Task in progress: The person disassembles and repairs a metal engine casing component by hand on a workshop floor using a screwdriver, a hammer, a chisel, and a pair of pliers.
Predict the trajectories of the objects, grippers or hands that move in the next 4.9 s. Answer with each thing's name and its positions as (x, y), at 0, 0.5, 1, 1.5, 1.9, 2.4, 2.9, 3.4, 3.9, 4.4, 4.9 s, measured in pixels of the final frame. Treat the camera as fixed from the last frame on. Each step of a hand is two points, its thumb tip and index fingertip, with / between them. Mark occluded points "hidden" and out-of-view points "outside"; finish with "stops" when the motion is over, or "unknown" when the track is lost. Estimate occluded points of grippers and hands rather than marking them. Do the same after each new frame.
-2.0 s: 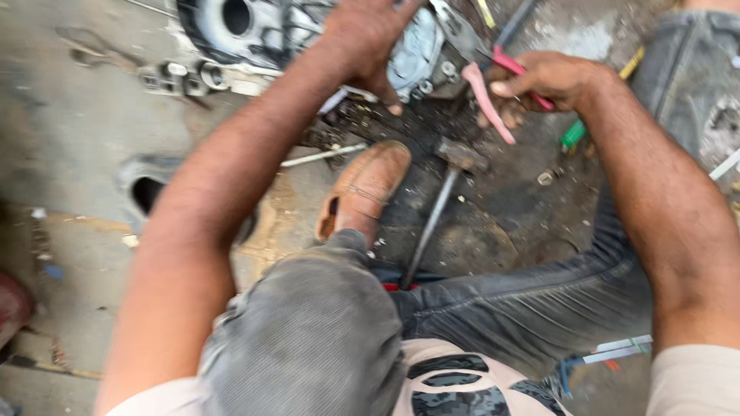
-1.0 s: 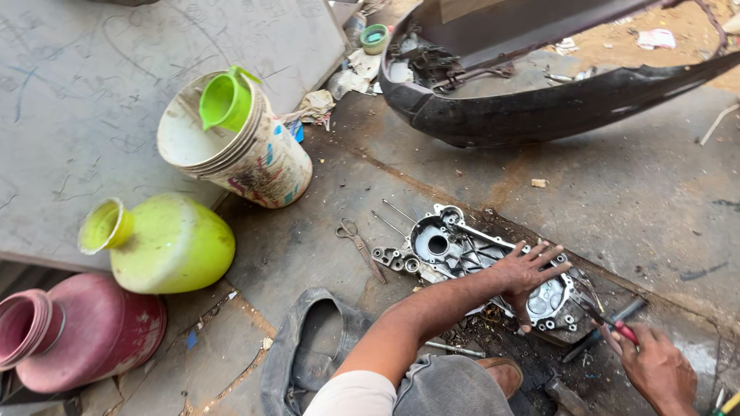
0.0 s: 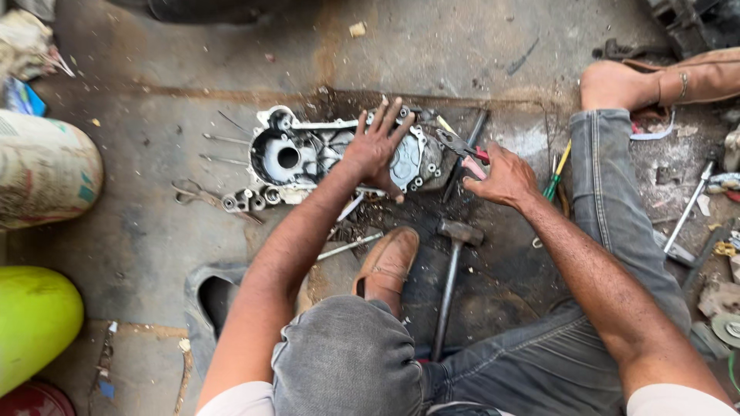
pliers with pink and red handles: (465, 155) (475, 174) (483, 185) (466, 151) (462, 148) (462, 145) (461, 156) (457, 159) (464, 138) (516, 201) (488, 209)
right hand: (467, 182)/(487, 154) (467, 202)/(467, 176) (473, 212)/(470, 200) (492, 179)/(480, 130) (499, 171)/(476, 123) (471, 147)/(475, 123) (484, 175)/(482, 148) (481, 185)/(480, 159) (482, 135)/(480, 114) (503, 226)/(494, 208) (483, 234)/(471, 218)

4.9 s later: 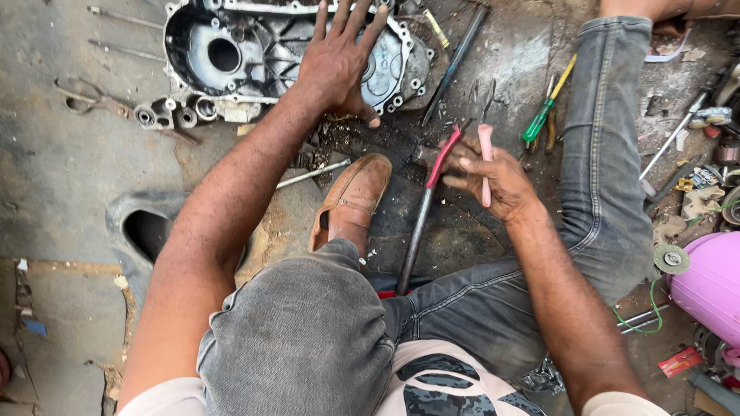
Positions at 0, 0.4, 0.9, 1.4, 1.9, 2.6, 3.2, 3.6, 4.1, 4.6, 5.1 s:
pliers with pink and red handles: (472, 133) (438, 123) (427, 172) (417, 173) (412, 173) (405, 186) (403, 212) (389, 204) stops
left hand: (371, 129)/(381, 8) (370, 130)/(341, 51) (314, 186)/(305, 163) (267, 133)/(232, 102) (270, 133)/(213, 103) (268, 137)/(218, 106) (269, 137)/(222, 107) (275, 140)/(235, 107) (287, 151)/(262, 117) (313, 190)/(307, 168) (308, 183)/(304, 168)
right hand: (463, 163)/(451, 143) (421, 152)/(424, 151) (417, 195)/(421, 195) (407, 199)/(410, 194) (410, 204)/(417, 186) (407, 209)/(419, 184) (386, 219)/(398, 215) (379, 232)/(395, 215) (405, 189)/(414, 171) (519, 138)/(543, 123) (536, 121)/(562, 103)

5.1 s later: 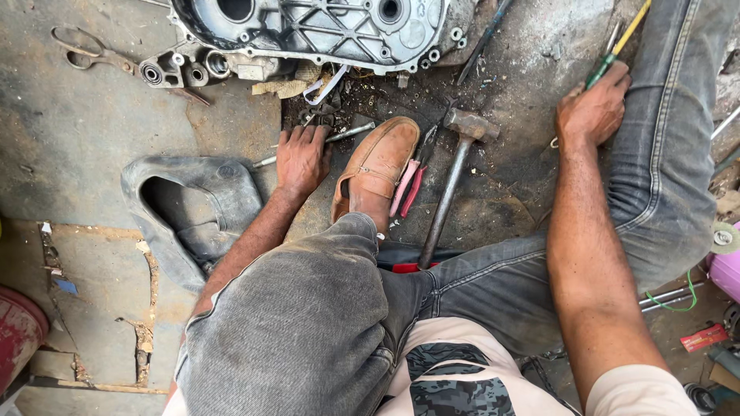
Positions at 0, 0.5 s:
right hand: (587, 77)/(621, 56) (424, 179)/(434, 153)

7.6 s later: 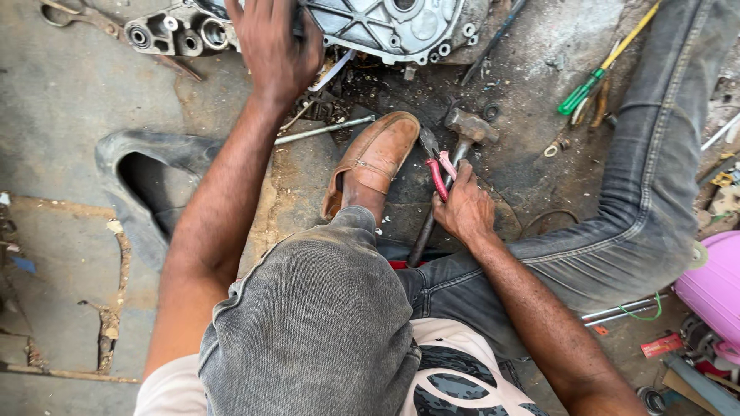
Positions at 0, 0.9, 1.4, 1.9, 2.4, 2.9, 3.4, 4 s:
metal engine casing: hidden (340, 9) (328, 1) outside (322, 30) (342, 84) (347, 72) (323, 50)
pliers with pink and red handles: (439, 165) (430, 164) (425, 164) (424, 163) (429, 162) (428, 183) (426, 175) (419, 173)
right hand: (436, 197)/(466, 161) (422, 208)/(452, 166) (417, 207)/(446, 166) (414, 206)/(443, 167) (418, 204)/(448, 166) (420, 203)/(450, 176) (416, 207)/(442, 162) (411, 208)/(439, 169)

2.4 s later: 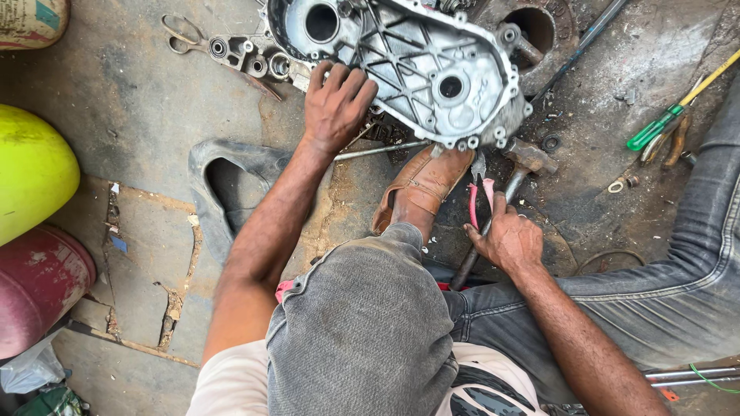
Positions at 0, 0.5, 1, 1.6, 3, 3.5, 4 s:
metal engine casing: (391, 64) (405, 112) (411, 102) (391, 82) (441, 21) (437, 21) (451, 21)
pliers with pink and red handles: (481, 188) (479, 209) (477, 201) (470, 198) (462, 189) stops
left hand: (366, 83)/(365, 89) (383, 139)/(388, 133) (397, 138)/(402, 127) (379, 118)/(392, 102) (403, 32)/(397, 11) (432, 2)/outside (444, 27)/outside
right hand: (467, 229)/(501, 194) (468, 228)/(502, 204) (465, 231)/(495, 190) (460, 232)/(491, 196) outside/(596, 1) (604, 5)/(601, 23) (547, 174)/(575, 167)

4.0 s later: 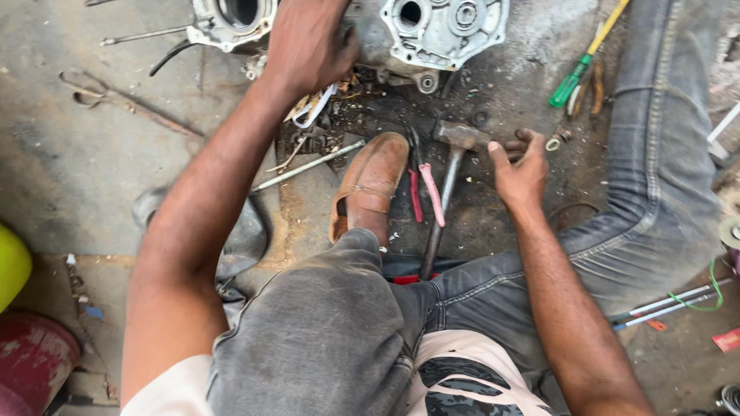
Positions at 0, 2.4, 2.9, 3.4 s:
screwdriver with green handle and yellow shaft: (589, 55) (477, 102) (484, 111) (525, 81)
right hand: (494, 145)/(518, 132) (518, 137)/(519, 96) (522, 141)/(526, 93) (579, 109)/(579, 71)

